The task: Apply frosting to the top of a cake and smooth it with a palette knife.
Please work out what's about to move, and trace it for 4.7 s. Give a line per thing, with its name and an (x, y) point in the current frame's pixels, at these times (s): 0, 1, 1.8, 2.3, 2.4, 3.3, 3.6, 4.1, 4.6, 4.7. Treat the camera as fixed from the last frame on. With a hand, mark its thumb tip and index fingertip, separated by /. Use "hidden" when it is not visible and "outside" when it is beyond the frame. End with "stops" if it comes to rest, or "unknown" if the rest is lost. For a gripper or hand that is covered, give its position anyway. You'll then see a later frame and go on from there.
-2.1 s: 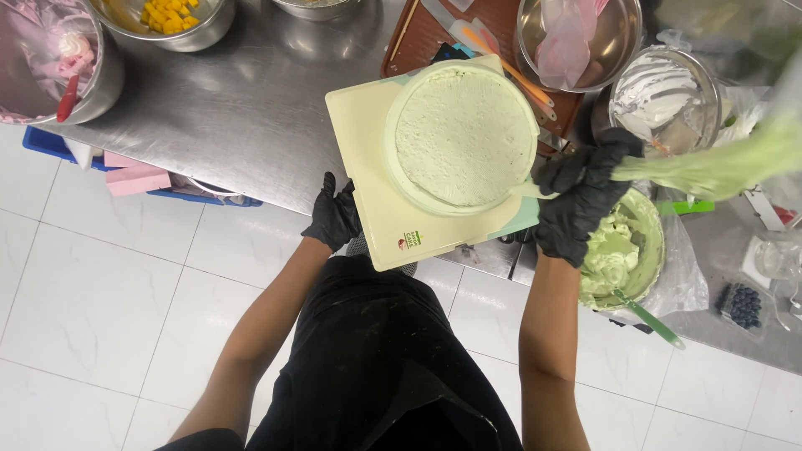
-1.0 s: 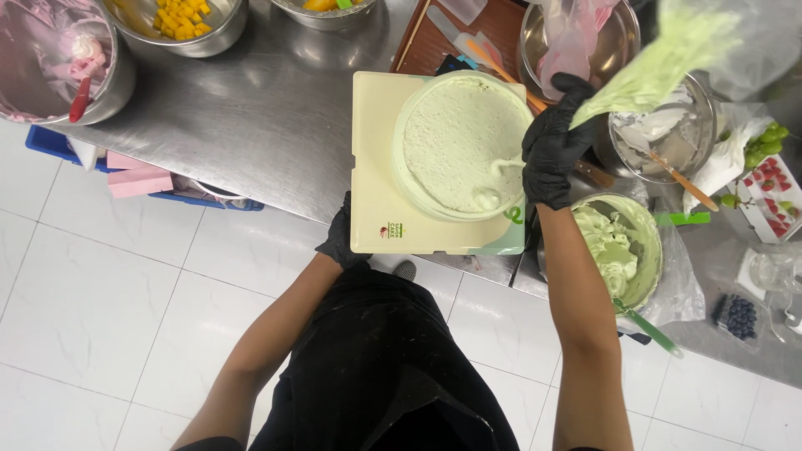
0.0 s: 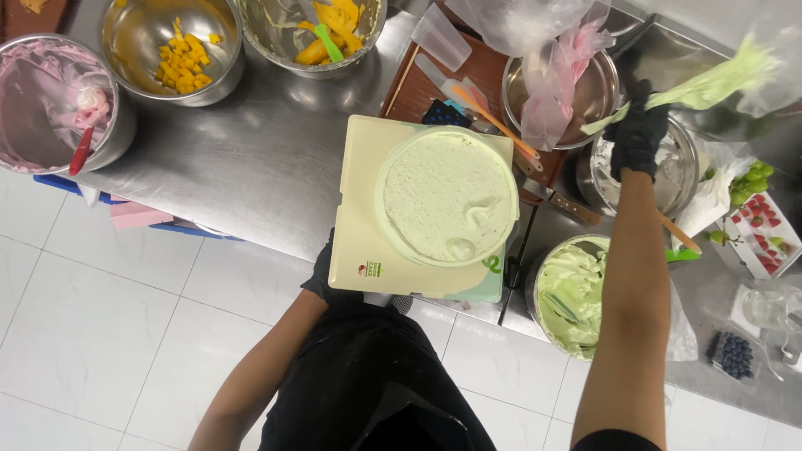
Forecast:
round green frosted cake on square board: (440, 200) (424, 196) stops
piping bag of green frosting: (677, 95) (602, 117) stops
dark green rubber spatula: (570, 313) (596, 343) (569, 314) (559, 314) (563, 312) (567, 301) (565, 303) (560, 292) (647, 286) (657, 296)
left hand: (370, 254)/(361, 224) (382, 249)/(401, 246) (408, 283)/(416, 260) (408, 284)/(416, 264) (407, 280)/(416, 261) (395, 261)/(409, 254) (388, 249)/(406, 247) (388, 248)/(406, 244) (386, 247)/(402, 240) (384, 247)/(400, 239)
right hand: (642, 83)/(635, 95) (608, 370)/(617, 365) (559, 323)/(551, 318) (553, 325)/(543, 321) (553, 327)/(544, 327) (557, 322)/(548, 311) (556, 323)/(550, 313) (552, 305)/(548, 299) (590, 335)/(607, 320) (593, 340)/(622, 330)

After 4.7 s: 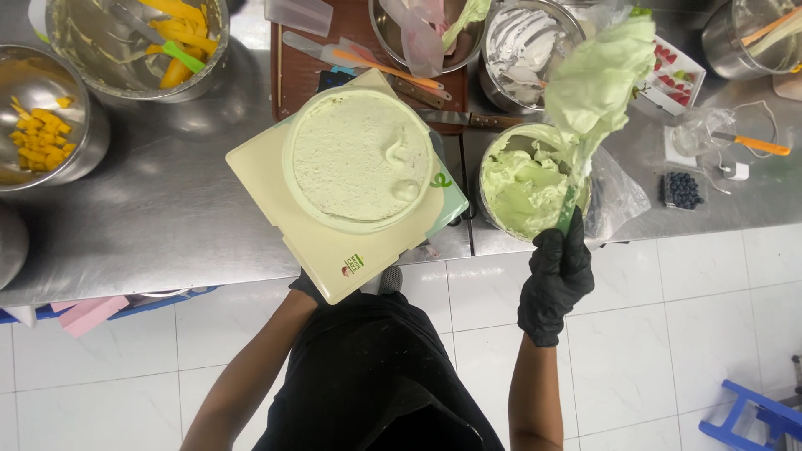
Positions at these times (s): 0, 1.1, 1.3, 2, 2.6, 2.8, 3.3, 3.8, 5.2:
dark green rubber spatula: (579, 169) (557, 225) (561, 216) (473, 183) (542, 206) (525, 209) (553, 183) (430, 198) (535, 235)
long palette knife with wooden handle: (461, 119) (461, 119) (461, 119) (461, 119) (461, 119) (461, 119) (461, 119) (461, 119) (430, 106)
left hand: (339, 236)/(352, 222) (342, 248)/(332, 230) (337, 246)/(331, 230) (271, 226)/(307, 219) (271, 222)/(306, 221) (272, 224)/(310, 220) (272, 224)/(304, 220) (253, 225)/(282, 231) (273, 243)/(309, 235)
right hand: (553, 235)/(573, 215) (566, 249)/(571, 238) (564, 245)/(573, 234) (511, 245)/(507, 223) (548, 221)/(550, 213) (536, 221)/(533, 217) (559, 241)/(560, 223) (493, 260)/(492, 235) (450, 120)/(440, 102)

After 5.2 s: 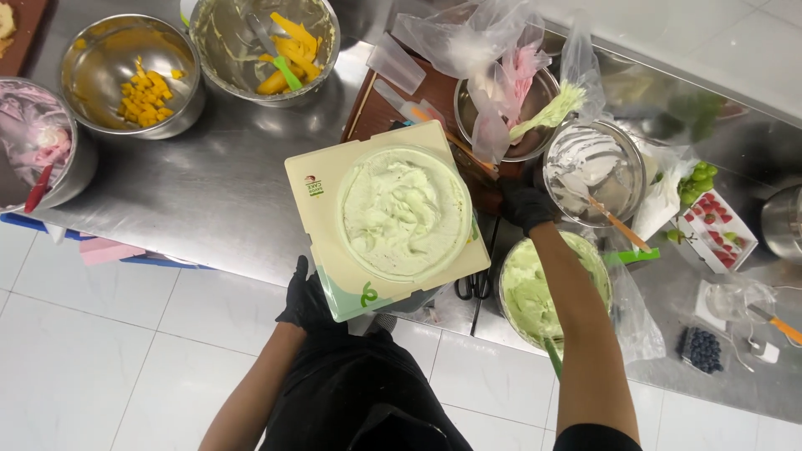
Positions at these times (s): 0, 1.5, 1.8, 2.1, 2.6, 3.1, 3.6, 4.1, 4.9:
round green frosted cake on square board: (399, 215) (434, 214) (434, 214) (438, 209) (434, 208) (434, 212) (437, 210) (444, 212) (449, 212)
long palette knife with wooden handle: (486, 183) (355, 360) (350, 332) (356, 319) (341, 330) (326, 331) (334, 331) (338, 338) (348, 350)
left hand: (302, 257)/(336, 260) (297, 237)/(312, 239) (306, 247)/(315, 241) (359, 288)/(357, 273) (346, 276)/(350, 268) (363, 276)/(355, 271) (363, 278)/(360, 271) (368, 278)/(364, 274) (365, 271)/(366, 267)
right hand: (501, 202)/(497, 183) (393, 390)/(393, 378) (377, 366)/(381, 357) (369, 340)/(374, 324) (360, 348)/(357, 338) (348, 329)/(340, 333) (357, 338)/(351, 343) (358, 346)/(353, 347) (367, 362)/(360, 360)

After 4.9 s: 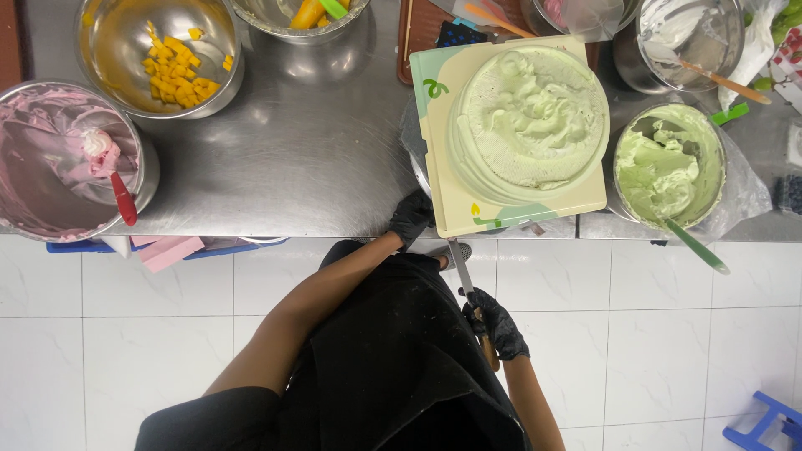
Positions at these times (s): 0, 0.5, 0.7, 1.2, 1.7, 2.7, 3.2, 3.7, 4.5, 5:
round green frosted cake on square board: (525, 127) (522, 128) (521, 128) (523, 131) (516, 133) (510, 135) (504, 130) (508, 123) (514, 126) (517, 132)
long palette knife with wooden handle: (469, 288) (481, 299) (475, 303) (526, 354) (598, 225) (575, 184) (552, 195) (598, 153) (553, 191) (554, 184)
left hand: (433, 211)/(434, 207) (437, 209)/(432, 199) (436, 208)/(435, 202) (425, 196)/(435, 196) (398, 158)/(426, 167) (355, 135)/(401, 137) (379, 152)/(418, 161) (387, 154)/(424, 160) (366, 140)/(403, 144) (383, 146)/(425, 160)
right hand: (473, 296)/(460, 296) (483, 310)/(474, 304) (477, 312)/(466, 309) (510, 375)/(507, 360) (590, 271)/(614, 241) (595, 226)/(595, 207) (581, 234)/(578, 233) (614, 190)/(609, 174) (580, 223)/(577, 212) (572, 221)/(569, 206)

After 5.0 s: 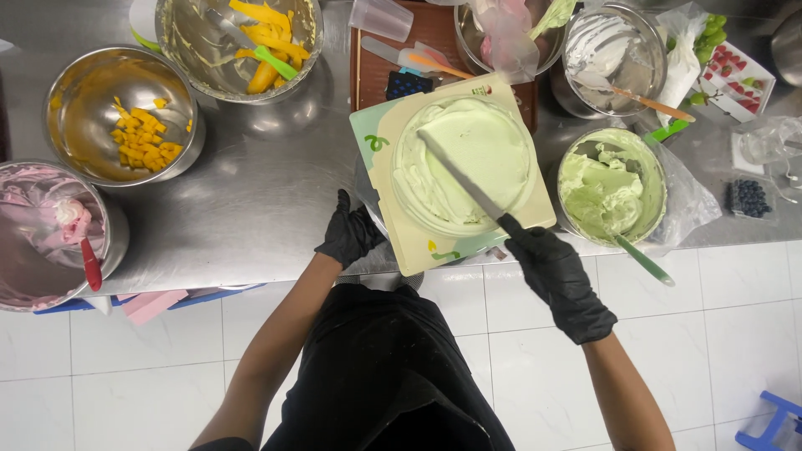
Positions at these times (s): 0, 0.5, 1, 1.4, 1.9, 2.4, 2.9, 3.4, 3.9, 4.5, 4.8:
long palette knife with wooden handle: (496, 214) (513, 218) (523, 222) (538, 246) (567, 225) (503, 191) (523, 205) (536, 210) (523, 223) (507, 232) (544, 194)
left hand: (341, 190)/(384, 198) (347, 200)/(378, 206) (343, 198)/(384, 204) (324, 186)/(368, 187) (368, 205)/(381, 194) (340, 189)/(376, 195) (351, 199)/(378, 195) (331, 191)/(368, 192) (346, 196)/(377, 198) (332, 190)/(365, 195) (346, 193)/(381, 199)
right hand: (517, 247)/(513, 233) (530, 258)/(529, 234) (535, 265)/(536, 244) (543, 285)/(538, 257) (584, 263)/(584, 243) (517, 222)/(515, 195) (534, 240)/(536, 217) (544, 243)/(542, 230) (538, 246)/(542, 231) (527, 260)/(520, 235) (555, 231)/(553, 216)

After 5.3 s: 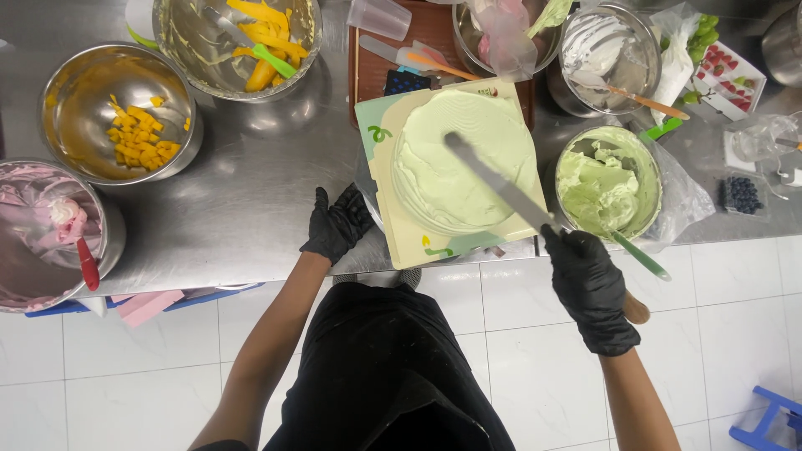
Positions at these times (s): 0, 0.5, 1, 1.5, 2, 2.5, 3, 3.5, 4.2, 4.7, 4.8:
long palette knife with wooden handle: (540, 222) (507, 235) (525, 210) (554, 208) (531, 250) (569, 227) (520, 189) (568, 197) (572, 186) (517, 222) (535, 232)
left hand: (319, 186)/(364, 185) (324, 179)/(370, 182) (342, 190)/(381, 197) (351, 198)/(390, 207) (314, 186)/(354, 183) (331, 190)/(374, 193) (349, 197)/(376, 193) (342, 197)/(375, 193) (346, 200)/(378, 204) (310, 184)/(350, 179) (327, 195)/(365, 192)
right hand: (549, 255)/(538, 232) (521, 264)/(514, 244) (534, 244)/(522, 223) (555, 245)/(551, 219) (547, 281)/(535, 263) (580, 266)/(585, 242) (536, 219)/(534, 195) (568, 233)/(571, 206) (575, 220)/(578, 200) (547, 245)/(547, 238) (558, 254)/(555, 243)

